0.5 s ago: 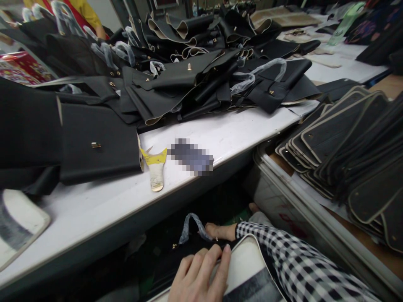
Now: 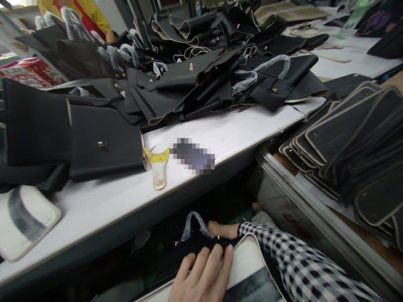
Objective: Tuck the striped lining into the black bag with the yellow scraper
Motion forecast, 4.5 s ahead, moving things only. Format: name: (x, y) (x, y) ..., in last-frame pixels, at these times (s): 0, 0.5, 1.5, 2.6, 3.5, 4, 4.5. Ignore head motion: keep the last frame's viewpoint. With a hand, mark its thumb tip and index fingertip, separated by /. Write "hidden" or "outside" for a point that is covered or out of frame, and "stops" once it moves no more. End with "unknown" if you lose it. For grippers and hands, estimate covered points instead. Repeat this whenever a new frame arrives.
black bag with white striped lining: (230, 277) (215, 282) outside outside outside outside outside
right hand: (200, 229)/(204, 229) (201, 217)/(205, 219) (178, 231)/(197, 246) (137, 277)/(169, 285) (136, 279)/(167, 276) (117, 301)/(141, 297) outside/(122, 300)

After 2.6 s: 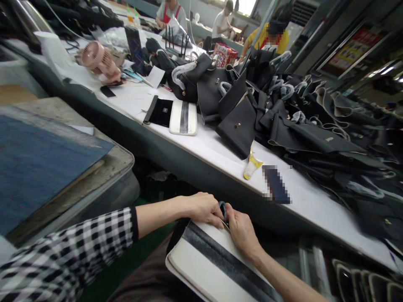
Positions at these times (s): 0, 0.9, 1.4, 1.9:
black bag with white striped lining: (217, 262) (212, 250) (209, 244) (217, 253)
left hand: (223, 230)/(222, 226) (210, 210)/(207, 210) unknown
right hand: (227, 205)/(226, 226) (221, 204)/(219, 220) (211, 202)/(204, 212) (211, 210)/(203, 203)

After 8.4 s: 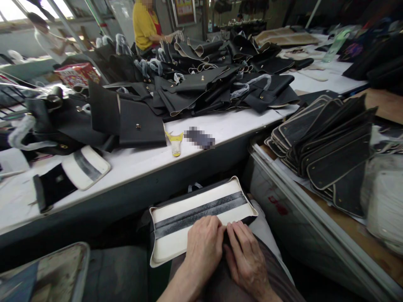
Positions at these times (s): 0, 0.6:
left hand: (220, 225)/(220, 233) (195, 242)/(195, 249)
right hand: (232, 246)/(229, 227) (217, 252)/(213, 237)

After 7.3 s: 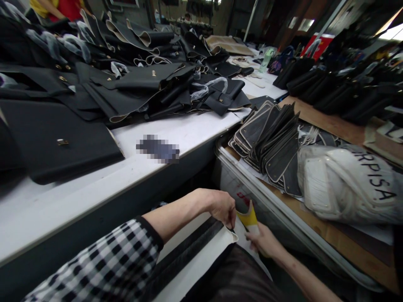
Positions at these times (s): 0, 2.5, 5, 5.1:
black bag with white striped lining: (192, 250) (200, 250) (185, 239) (183, 248)
yellow scraper: (250, 222) (249, 272) hidden (222, 192)
left hand: (228, 229)/(232, 230) (234, 235)/(229, 222) (205, 206)/(202, 200) (205, 204)/(200, 194)
right hand: (241, 229)/(245, 232) (249, 272)/outside unknown

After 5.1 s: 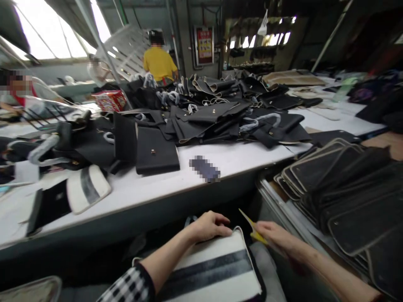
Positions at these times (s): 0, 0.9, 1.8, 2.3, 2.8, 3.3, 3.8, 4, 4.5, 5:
black bag with white striped lining: (205, 270) (205, 272) (201, 278) (195, 282) (177, 281) (170, 280) (171, 280) (153, 288) (154, 288) (159, 288)
yellow scraper: (257, 232) (248, 228) (250, 238) (246, 235) (181, 238) (151, 242) (145, 246) (144, 248) (147, 248) (152, 251)
left hand: (235, 237)/(232, 224) (234, 234)/(230, 239) (234, 234)/(227, 243) (209, 228)/(207, 233) (146, 252)/(154, 266) (141, 252)/(156, 258) (124, 255)/(142, 251) (114, 273)/(122, 257) (130, 274)/(131, 279) (134, 274)/(139, 276)
right hand: (256, 222)/(262, 237) (230, 215)/(242, 219) (233, 219)/(244, 230) (230, 225)/(230, 225) (167, 226)/(182, 233) (129, 239)/(153, 236) (117, 257)/(143, 243) (116, 257)/(142, 244) (118, 259)/(144, 245) (125, 260)/(152, 248)

